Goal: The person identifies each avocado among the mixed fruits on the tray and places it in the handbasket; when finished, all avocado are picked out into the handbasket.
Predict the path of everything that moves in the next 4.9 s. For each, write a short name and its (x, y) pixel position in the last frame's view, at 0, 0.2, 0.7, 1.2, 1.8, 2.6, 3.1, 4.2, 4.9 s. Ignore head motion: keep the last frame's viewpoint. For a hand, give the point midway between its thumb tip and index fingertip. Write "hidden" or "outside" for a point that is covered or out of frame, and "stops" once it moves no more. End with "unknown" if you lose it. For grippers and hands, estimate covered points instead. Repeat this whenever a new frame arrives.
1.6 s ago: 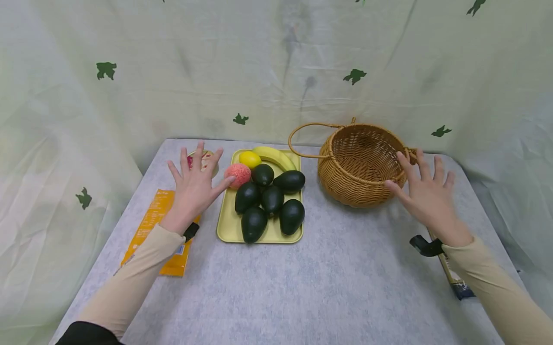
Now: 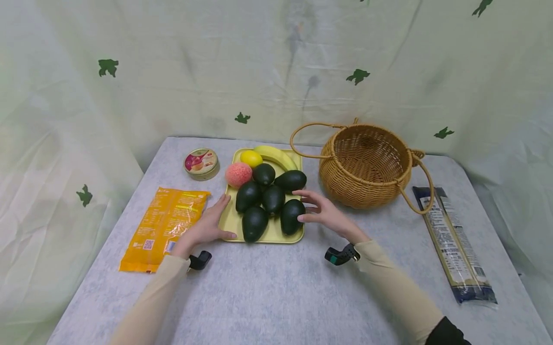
dark green avocado: (292, 217) (292, 217) (292, 219) (300, 210) (338, 166) (373, 140) (357, 148) (353, 165) (353, 165)
right hand: (287, 204) (284, 207) (280, 212) (290, 203) (331, 159) (364, 132) (345, 141) (342, 139) (292, 171)

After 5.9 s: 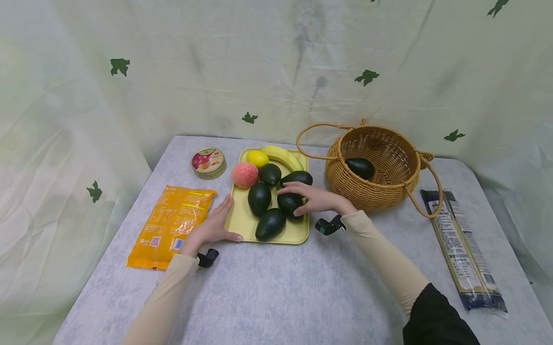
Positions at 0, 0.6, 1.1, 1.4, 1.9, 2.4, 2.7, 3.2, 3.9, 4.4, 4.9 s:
dark green avocado: (291, 205) (295, 204) (310, 185) (328, 166) (378, 147) (374, 157) (365, 164) (376, 166) stops
right hand: (279, 203) (282, 205) (300, 182) (322, 163) (371, 140) (364, 151) (355, 162) (356, 153) (316, 161) (276, 202) (264, 220)

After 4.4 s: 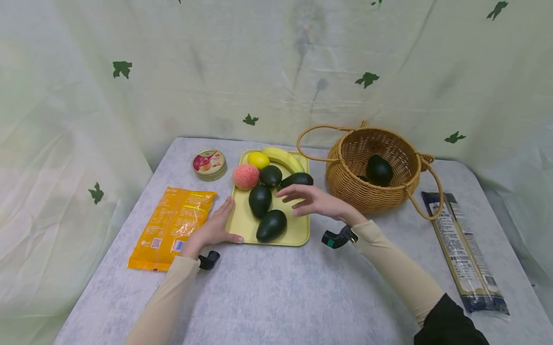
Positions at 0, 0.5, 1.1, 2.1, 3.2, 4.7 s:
dark green avocado: (271, 225) (271, 225) (274, 228) (326, 170) (367, 151) hidden
right hand: (276, 204) (265, 222) (266, 228) (318, 167) (359, 146) (306, 156)

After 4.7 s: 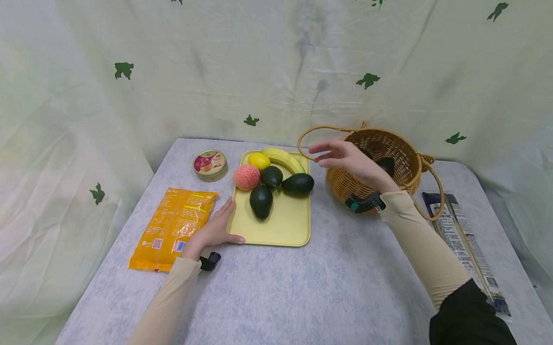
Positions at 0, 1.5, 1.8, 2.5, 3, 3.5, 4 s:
dark green avocado: (298, 184) (296, 187) (296, 190) (302, 183) (318, 170) (367, 155) (393, 158)
right hand: (306, 156) (285, 191) (284, 193) (287, 183) (307, 166) (356, 147) (379, 149)

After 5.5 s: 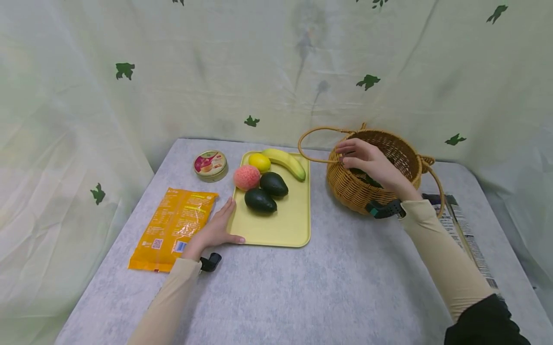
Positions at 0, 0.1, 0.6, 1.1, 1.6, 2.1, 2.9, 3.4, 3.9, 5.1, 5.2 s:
dark green avocado: (274, 185) (274, 185) (274, 185) (274, 185) (275, 185) (279, 187) (299, 172) (354, 152) (374, 156) (357, 169) (357, 169)
right hand: (331, 154) (321, 156) (283, 163) (268, 175) (262, 180) (265, 181) (288, 165) (346, 143) (365, 145) (353, 149) (350, 147)

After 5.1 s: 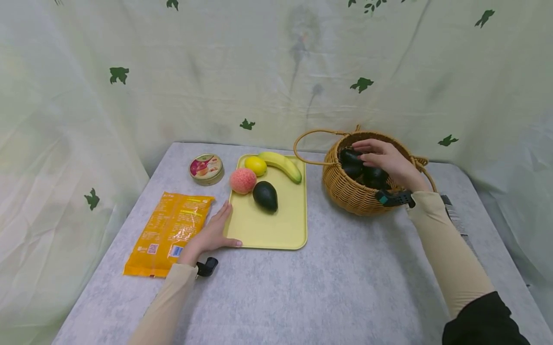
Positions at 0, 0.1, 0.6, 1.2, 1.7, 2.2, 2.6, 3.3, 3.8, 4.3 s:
dark green avocado: (265, 196) (265, 196) (265, 196) (265, 196) (266, 196) (267, 198) (273, 194) (321, 167) (369, 150) hidden
right hand: (349, 151) (345, 149) (303, 161) (272, 181) (255, 193) (252, 195) (258, 190) (310, 161) (357, 144) unknown

